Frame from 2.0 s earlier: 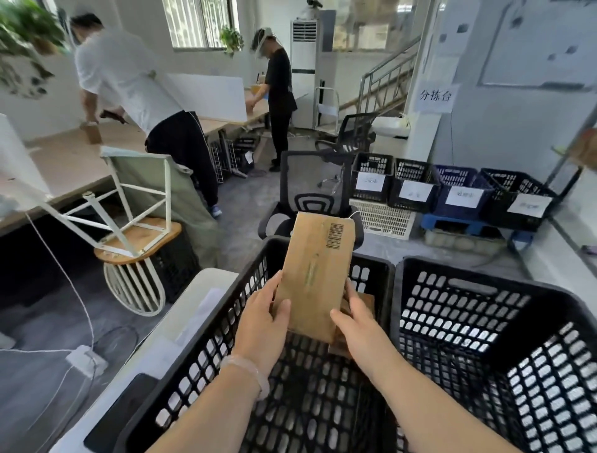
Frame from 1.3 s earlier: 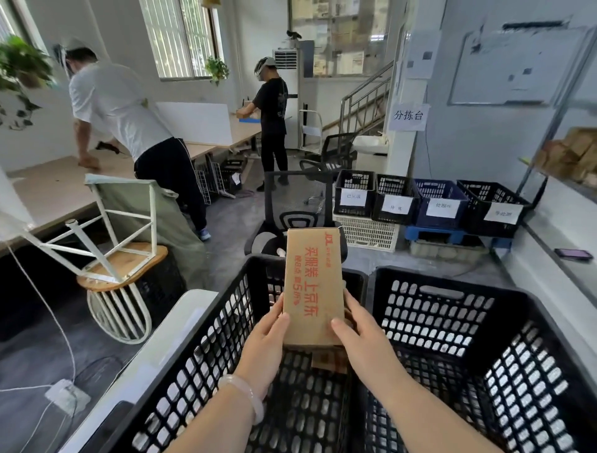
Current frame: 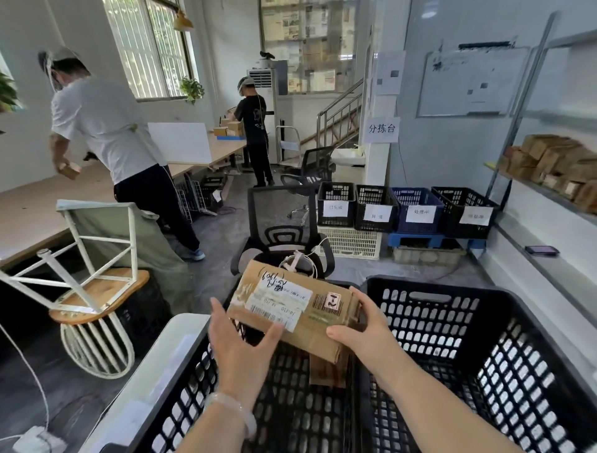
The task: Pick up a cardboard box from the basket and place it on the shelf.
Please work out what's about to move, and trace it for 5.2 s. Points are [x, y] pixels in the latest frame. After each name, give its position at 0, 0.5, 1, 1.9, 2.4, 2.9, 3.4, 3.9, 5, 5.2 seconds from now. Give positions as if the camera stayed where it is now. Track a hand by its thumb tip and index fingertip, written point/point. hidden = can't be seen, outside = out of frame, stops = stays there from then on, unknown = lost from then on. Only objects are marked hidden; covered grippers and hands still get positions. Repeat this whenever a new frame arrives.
tall narrow cardboard box with scribbled label, tag 1-2: [294, 310] [287, 367] [368, 309] hidden hidden hidden hidden hidden hidden hidden
left hand: [286, 323]/[217, 293] [292, 368]/[292, 316] [372, 299]/[356, 275] unknown
right hand: [324, 333]/[344, 287] [324, 332]/[327, 287] [374, 338]/[415, 284] unknown

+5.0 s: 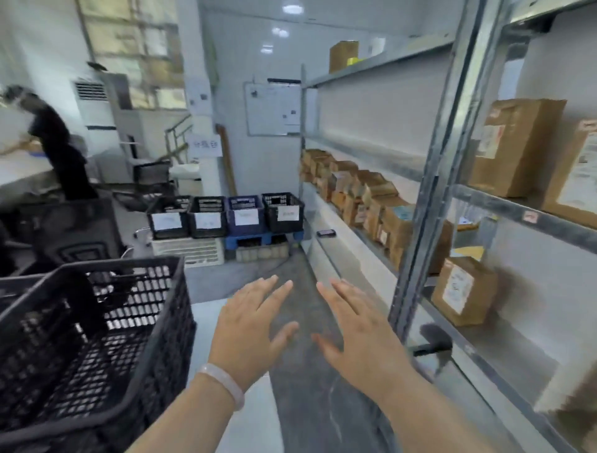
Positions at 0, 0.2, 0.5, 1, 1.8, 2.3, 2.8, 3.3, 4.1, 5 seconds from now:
small cardboard box with red stripe, tag 2-1: hidden hidden outside outside [7, 333] [20, 341] outside outside outside outside
left hand: [295, 323]/[288, 287] [155, 340]/[153, 305] outside/[4, 334] outside outside outside outside outside outside outside
right hand: [311, 331]/[318, 278] [165, 348]/[178, 294] [4, 373]/[19, 317] outside outside/[11, 295] [2, 319]/[41, 312] outside outside outside outside

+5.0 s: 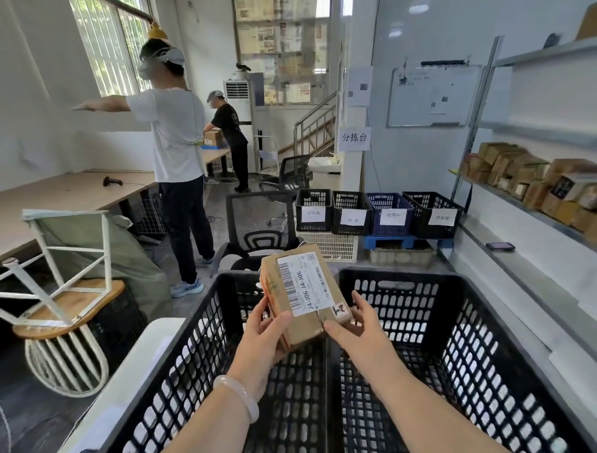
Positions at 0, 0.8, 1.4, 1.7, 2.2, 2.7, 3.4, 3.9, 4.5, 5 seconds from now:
small cardboard box with red stripe, tag 2-1: [303, 296] [300, 337] [457, 303] outside hidden hidden outside outside outside outside
left hand: [294, 313]/[273, 293] [296, 340]/[292, 292] [455, 309]/[427, 260] outside unknown
right hand: [323, 322]/[349, 287] [319, 312]/[328, 278] [475, 320]/[519, 282] outside unknown

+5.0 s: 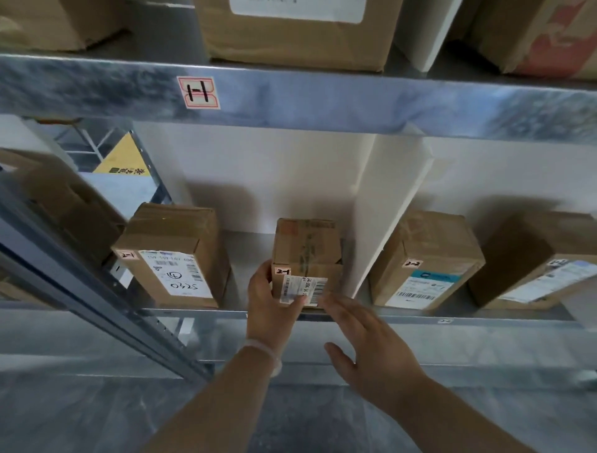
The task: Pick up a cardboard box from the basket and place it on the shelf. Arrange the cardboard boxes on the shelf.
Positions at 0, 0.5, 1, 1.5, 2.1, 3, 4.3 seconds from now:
tall taped cardboard box with red-white label, tag 1-1: [61, 21] [61, 21] [61, 21] [61, 21] outside outside outside
cardboard box with large white label, tag 1-1: [297, 28] [297, 28] [297, 28] [297, 28] [297, 28] outside outside
cardboard box with red print, tag 1-2: [536, 36] [536, 36] [536, 36] [536, 36] [536, 36] [536, 36] outside
left hand: [308, 296]/[284, 266] [294, 298]/[261, 255] [97, 125]/outside unknown
right hand: [328, 345]/[323, 295] [306, 344]/[306, 290] [165, 232]/[122, 76] unknown

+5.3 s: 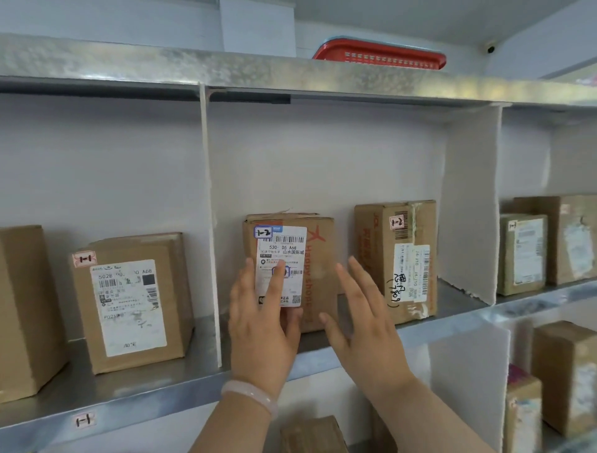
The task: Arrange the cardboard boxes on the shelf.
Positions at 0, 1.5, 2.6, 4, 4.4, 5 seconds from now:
tall narrow cardboard box with scribbled label, tag 1-2: [401, 262] [395, 255] [386, 257] stops
cardboard box with red print, tag 1-2: [290, 273] [263, 275] [263, 275] hidden hidden hidden
cardboard box with green tape, tag 1-3: [521, 253] [521, 253] [520, 253] [459, 256] stops
cardboard box marked 7786: [564, 238] [564, 238] [564, 238] [569, 236] [546, 237] [540, 237]
left hand: [297, 309]/[279, 261] [404, 286]/[386, 244] [573, 290]/[573, 248] [581, 259]/[586, 220] [550, 262]/[558, 224] outside/[594, 230]
right hand: [322, 311]/[340, 261] [419, 290]/[434, 244] [567, 287]/[585, 245] [580, 267]/[594, 230] [566, 266]/[571, 232] outside

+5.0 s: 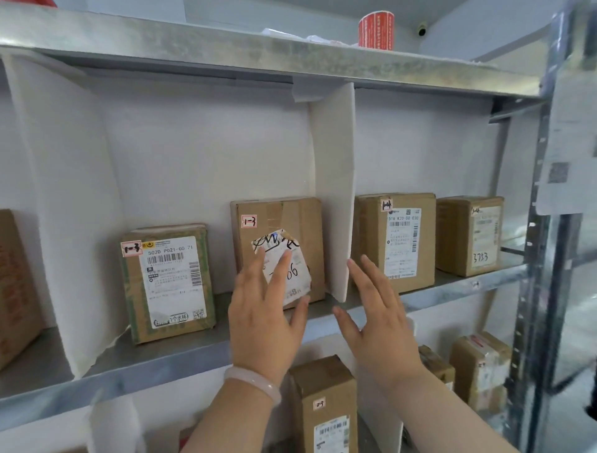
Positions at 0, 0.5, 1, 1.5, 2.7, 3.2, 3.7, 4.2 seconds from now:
small cardboard box with dark printed tape, tag 2-4: [436, 369] [436, 369] [436, 369] [436, 369] [436, 369] [436, 379] [417, 374] [442, 358]
left hand: [303, 296]/[283, 253] [412, 284]/[404, 238] [392, 268]/[389, 224] [446, 253]/[441, 220] [487, 295]/[475, 262] [444, 391]/[424, 355] [416, 391]/[406, 364] [460, 368]/[450, 342]
right hand: [331, 307]/[349, 259] [414, 284]/[437, 238] [408, 271]/[420, 227] [473, 252]/[490, 221] [500, 292]/[510, 263] [449, 384]/[436, 348] [433, 377]/[421, 352] [496, 351]/[483, 331]

